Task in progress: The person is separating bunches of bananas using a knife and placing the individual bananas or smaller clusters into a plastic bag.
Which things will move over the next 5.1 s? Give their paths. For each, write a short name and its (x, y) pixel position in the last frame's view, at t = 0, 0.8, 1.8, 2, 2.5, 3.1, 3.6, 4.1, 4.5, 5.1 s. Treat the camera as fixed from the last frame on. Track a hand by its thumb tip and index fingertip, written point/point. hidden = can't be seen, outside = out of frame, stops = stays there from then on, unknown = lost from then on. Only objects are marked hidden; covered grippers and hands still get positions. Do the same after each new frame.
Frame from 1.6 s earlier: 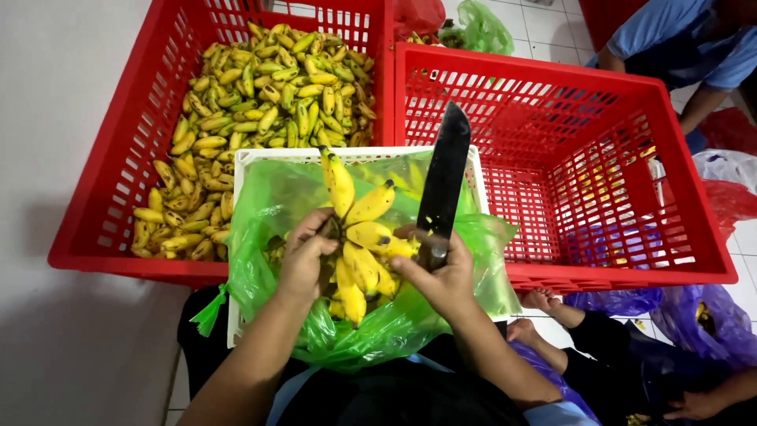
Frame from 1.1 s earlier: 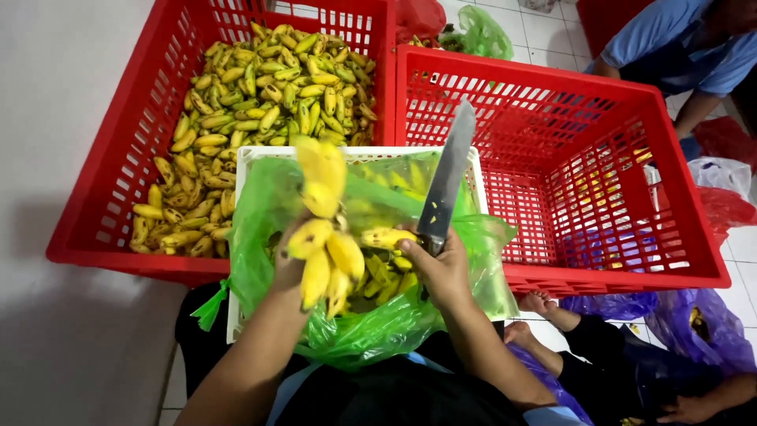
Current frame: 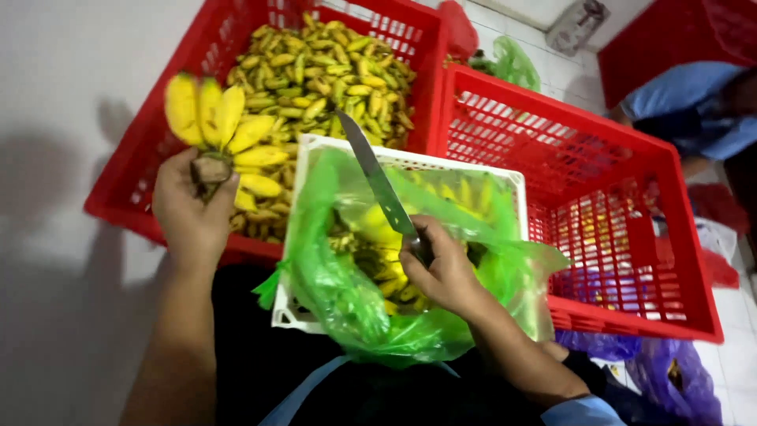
large kitchen knife: (378, 183) (217, 151) (207, 94) (203, 128) (283, 85) (210, 107) (212, 127) (310, 107) (309, 92) (308, 87)
yellow banana bunch: (222, 136) (217, 149) (202, 141) (209, 137) (230, 139) (218, 143) (222, 148) (216, 143) (287, 134) (281, 163)
left hand: (236, 177)/(195, 153) (220, 188)/(210, 165) (205, 173)/(196, 172) (214, 179)/(203, 178) (229, 179)/(214, 180) (223, 178)/(211, 180) (225, 184)/(214, 187) (206, 157)/(179, 170) (268, 169)/(219, 173) (277, 187)/(264, 189)
right hand: (403, 256)/(402, 227) (279, 196)/(284, 178) (256, 167)/(264, 151) (262, 194)/(264, 169) (298, 186)/(298, 164) (256, 183)/(261, 162) (255, 183)/(265, 179) (291, 146)/(294, 149) (338, 118)/(297, 130) (316, 115)/(297, 147)

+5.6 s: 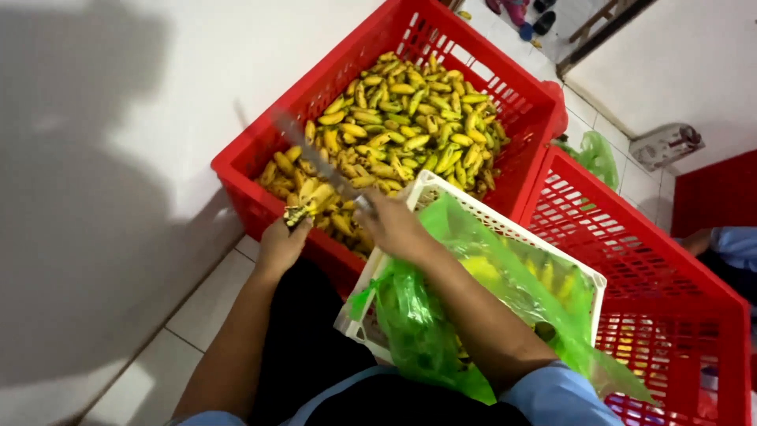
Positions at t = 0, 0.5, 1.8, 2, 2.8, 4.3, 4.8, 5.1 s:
large kitchen knife: (322, 163) (291, 212) (286, 168) (390, 110) (579, 280) (528, 324) (567, 326) (567, 330)
yellow banana bunch: (310, 201) (309, 213) (289, 237) (291, 236) (501, 292) hidden hidden hidden
green plastic bag: (479, 296) (479, 296) (479, 296) (479, 296) (458, 303) (437, 295) (436, 284) (432, 287)
left hand: (311, 217)/(301, 229) (313, 231)/(296, 237) (305, 236)/(299, 239) (306, 235)/(300, 238) (492, 307)/(504, 273) (471, 353)/(477, 354) (483, 330)/(479, 330) (500, 339)/(493, 336)
right hand: (352, 224)/(354, 202) (333, 243)/(341, 232) (321, 226)/(331, 211) (410, 192)/(417, 180) (577, 332)/(588, 335) (541, 373)/(549, 373) (558, 383)/(573, 395) (558, 392)/(570, 400)

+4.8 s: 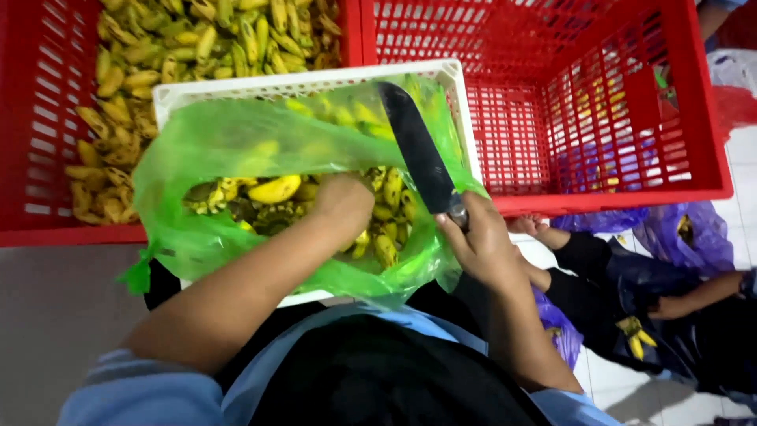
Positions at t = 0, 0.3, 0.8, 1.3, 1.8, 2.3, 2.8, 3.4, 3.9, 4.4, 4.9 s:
large kitchen knife: (420, 151) (421, 156) (453, 161) (493, 151) (517, 125) (412, 49) (380, 64) (432, 182) (462, 120) (442, 83) (425, 5)
brown-spotted banana bunch: hidden hidden hidden (345, 205) (341, 136) (284, 131) (193, 118) (238, 113) (243, 141) (322, 162) (339, 176)
green plastic bag: (302, 189) (300, 196) (294, 187) (309, 190) (330, 205) (311, 212) stops
single yellow banana: hidden hidden hidden hidden (344, 172) (330, 159) (300, 191) (338, 257) hidden hidden hidden
left hand: (373, 201)/(374, 203) (399, 197)/(395, 197) (385, 220)/(376, 213) (357, 199)/(342, 183) (335, 132)/(312, 133) (280, 124)/(284, 137) (206, 126)/(190, 88) (239, 126)/(236, 101) (235, 143)/(248, 131) (328, 173)/(296, 195) (347, 187)/(317, 209)
right hand: (436, 217)/(457, 217) (439, 225)/(457, 223) (460, 235)/(472, 236) (480, 221)/(480, 222) (487, 199)/(475, 196) (398, 156)/(376, 150) (301, 218)/(332, 175) (330, 258)/(356, 233) (394, 203)/(409, 186) (400, 172)/(393, 170) (383, 127)/(394, 96)

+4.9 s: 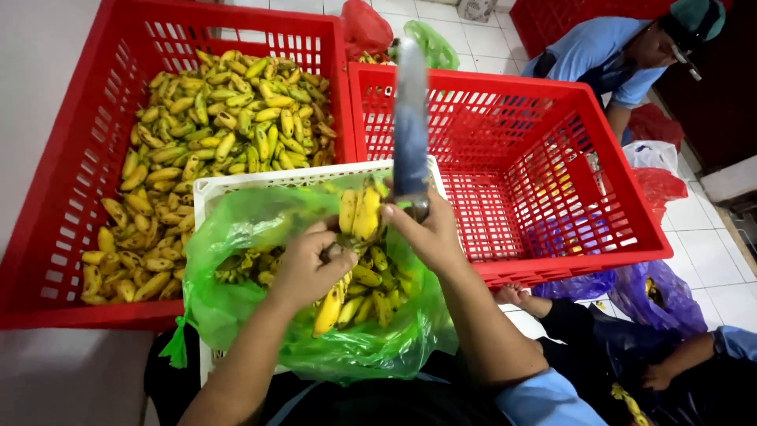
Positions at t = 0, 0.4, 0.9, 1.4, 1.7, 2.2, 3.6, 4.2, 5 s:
large kitchen knife: (410, 128) (396, 175) (405, 77) (346, 182) (355, 221) (381, 194) (353, 183) (314, 225) (232, 189)
brown-spotted banana bunch: (350, 246) (342, 237) (306, 250) (312, 245) (324, 249) (363, 234) (315, 225) (317, 223) (249, 184)
single yellow banana: hidden (359, 228) (349, 146) hidden hidden hidden hidden hidden hidden
left hand: (357, 255)/(332, 275) (351, 247)/(326, 267) (312, 253)/(292, 283) (324, 267)/(296, 272) (330, 270)/(306, 263) (359, 275)/(337, 258) (308, 258)/(298, 243) (311, 257)/(293, 257) (249, 223)/(220, 224)
right hand: (384, 208)/(391, 186) (356, 253)/(373, 234) (334, 161)/(352, 149) (369, 249)/(374, 244) (388, 271)/(387, 262) (376, 236)/(359, 225) (331, 231)/(341, 217) (357, 279)/(363, 262) (292, 252)/(309, 236)

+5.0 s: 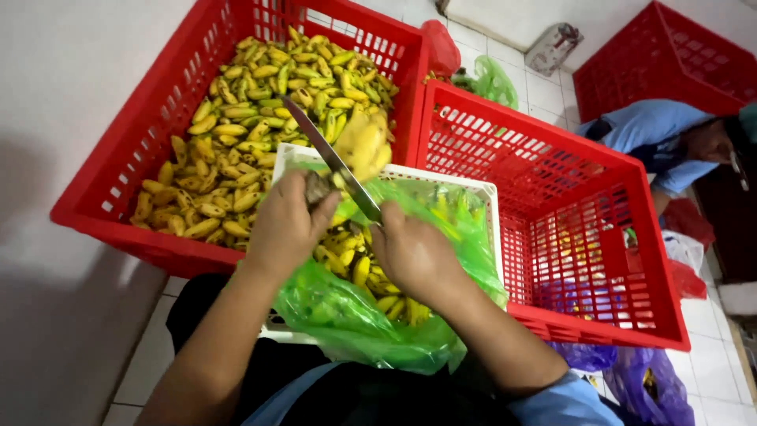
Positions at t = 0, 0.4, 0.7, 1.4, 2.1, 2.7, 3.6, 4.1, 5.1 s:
large kitchen knife: (334, 160) (216, 108) (144, 113) (154, 150) (174, 146) (199, 150) (219, 179) (205, 171) (221, 110)
brown-spotted banana bunch: (352, 160) (251, 113) (218, 127) (185, 145) (213, 157) (199, 160) (201, 211) (202, 177) (223, 158)
left hand: (344, 195)/(312, 189) (244, 154)/(214, 155) (209, 170)/(195, 175) (191, 176)/(173, 183) (218, 193)/(208, 200) (193, 183)/(182, 187) (181, 197)/(180, 223) (189, 199)/(184, 193) (217, 185)/(207, 175)
right hand: (369, 234)/(385, 223) (274, 174)/(294, 172) (206, 174)/(231, 173) (210, 197)/(229, 195) (220, 195)/(236, 189) (256, 209)/(245, 172) (268, 230)/(261, 205) (257, 229)/(258, 207) (260, 186)/(268, 170)

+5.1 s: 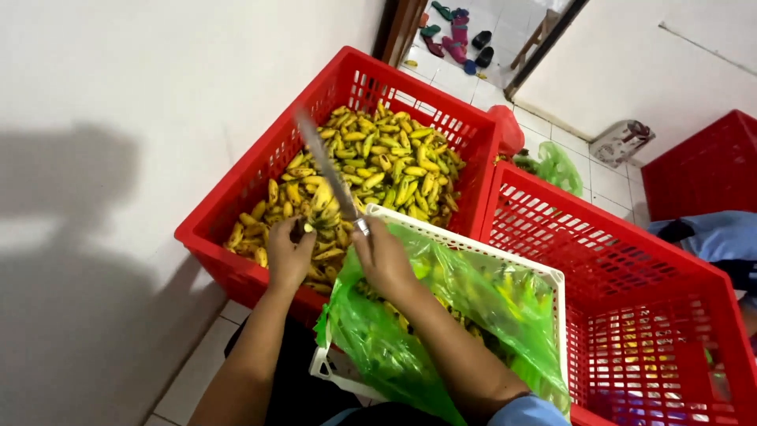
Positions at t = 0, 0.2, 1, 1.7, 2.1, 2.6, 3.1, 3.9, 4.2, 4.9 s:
large kitchen knife: (331, 172) (334, 232) (368, 159) (346, 183) (346, 203) (294, 240) (267, 272) (318, 215) (308, 182) (357, 160)
brown-spotted banana bunch: (319, 208) (325, 204) (317, 205) (316, 218) (302, 255) (300, 276) (295, 287) (286, 250) (295, 227) (330, 222)
left hand: (311, 230)/(303, 220) (314, 228)/(305, 222) (304, 230)/(297, 213) (304, 234)/(299, 216) (291, 269)/(297, 246) (297, 290)/(288, 277) (290, 297)/(270, 295) (270, 254)/(281, 261) (278, 239)/(291, 249) (306, 242)/(315, 248)
right hand: (349, 238)/(355, 224) (333, 254)/(342, 243) (366, 243)/(369, 224) (364, 240)/(354, 239) (364, 260)/(359, 255) (329, 280)/(333, 266) (301, 290)/(319, 285) (319, 248)/(326, 237) (323, 238)/(328, 235) (324, 223)/(346, 201)

